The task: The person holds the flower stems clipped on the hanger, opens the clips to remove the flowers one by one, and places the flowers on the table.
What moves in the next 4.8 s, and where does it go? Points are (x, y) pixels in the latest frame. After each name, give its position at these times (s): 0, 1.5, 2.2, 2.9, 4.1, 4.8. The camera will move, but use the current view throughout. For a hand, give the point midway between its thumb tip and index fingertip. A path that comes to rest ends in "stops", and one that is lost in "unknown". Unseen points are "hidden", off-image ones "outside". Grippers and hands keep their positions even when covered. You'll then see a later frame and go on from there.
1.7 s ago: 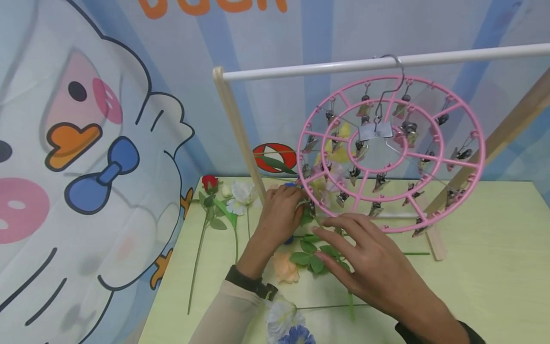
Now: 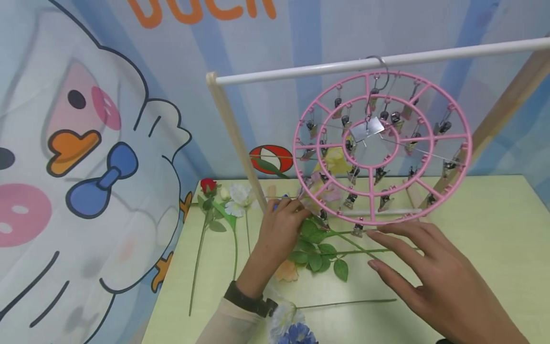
blue rose with long leafy stem: (335, 235) (340, 242) (340, 243) (341, 245) (340, 248) (341, 251)
left hand: (305, 212) (313, 227) (318, 232) (322, 234) (316, 239) (315, 240)
right hand: (362, 244) (338, 231) (342, 232) (345, 233) (347, 229) (351, 229)

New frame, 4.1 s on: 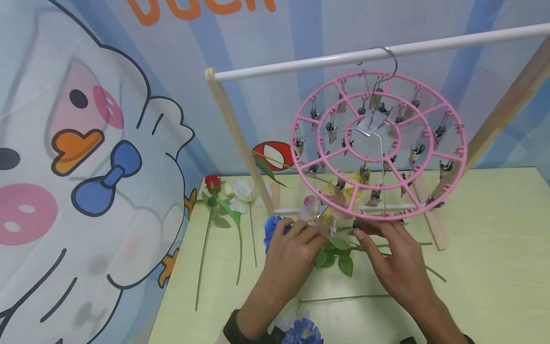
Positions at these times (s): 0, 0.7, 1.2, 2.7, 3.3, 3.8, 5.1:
blue rose with long leafy stem: (344, 245) (345, 247) (351, 252) (393, 269) (417, 266) (438, 262) (499, 247)
left hand: (320, 236) (319, 237) (322, 241) (340, 245) (333, 243) (331, 242) (324, 243)
right hand: (351, 225) (355, 225) (355, 245) (400, 265) (429, 264) (453, 259) (513, 248)

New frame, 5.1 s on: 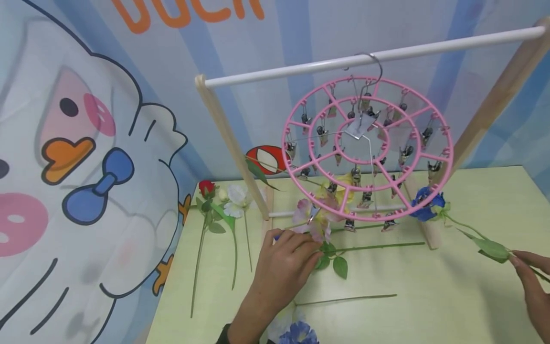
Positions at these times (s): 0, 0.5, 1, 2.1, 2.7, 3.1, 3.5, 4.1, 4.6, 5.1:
blue rose with long leafy stem: (488, 244) (507, 238) (522, 234) (485, 218) (462, 217) (457, 217) (456, 220) (459, 221) (463, 225) (463, 225)
left hand: (318, 244) (317, 245) (317, 245) (312, 243) (310, 244) (310, 243) (309, 244) (305, 243) (300, 239) (293, 233)

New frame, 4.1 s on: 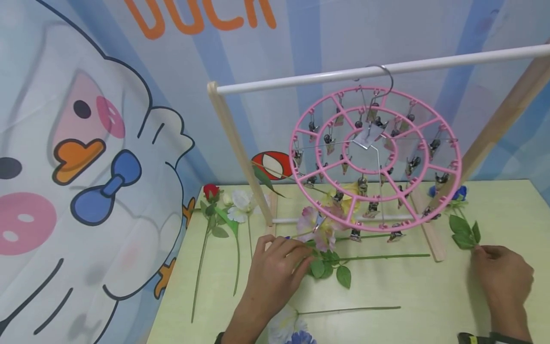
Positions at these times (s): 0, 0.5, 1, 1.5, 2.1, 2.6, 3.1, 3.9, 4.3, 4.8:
pale pink flower with thin stem: (319, 227) (319, 227) (319, 227) (319, 227) (319, 227) (324, 234) (327, 239) (323, 248) (315, 255) (311, 255)
left hand: (310, 250) (304, 245) (297, 239) (295, 229) (302, 220) (315, 224) (318, 228) (317, 237) stops
right hand: (470, 243) (477, 239) (465, 223) (390, 234) (335, 231) (331, 230) (333, 230) (339, 232) (347, 230) (363, 223)

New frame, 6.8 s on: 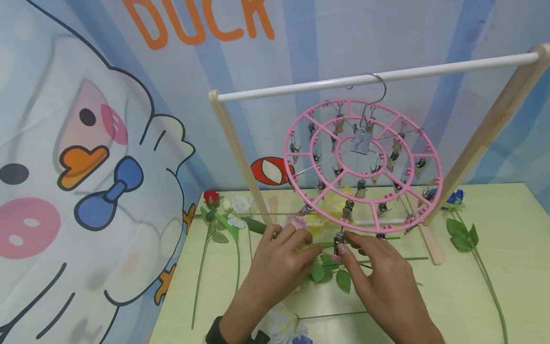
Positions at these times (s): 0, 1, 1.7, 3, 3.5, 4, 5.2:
pale pink flower with thin stem: (297, 227) (296, 228) (297, 228) (306, 236) (313, 240) (317, 248) (377, 265)
left hand: (314, 244) (314, 242) (316, 245) (319, 254) (326, 258) (330, 266) (327, 272)
right hand: (335, 237) (331, 236) (334, 237) (331, 240) (332, 264) (341, 275) (398, 278)

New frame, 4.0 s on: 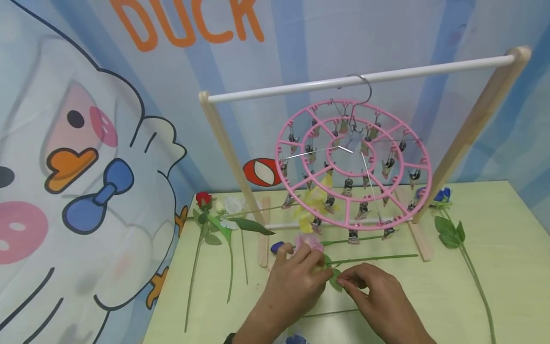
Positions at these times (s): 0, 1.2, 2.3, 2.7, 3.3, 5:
pale pink flower with thin stem: (309, 247) (368, 262) (464, 224) (478, 212) (489, 197) (484, 204)
left hand: (322, 265) (319, 271) (316, 271) (314, 273) (311, 273) (289, 241)
right hand: (333, 273) (389, 275) (479, 245) (484, 233) (485, 217) (487, 207)

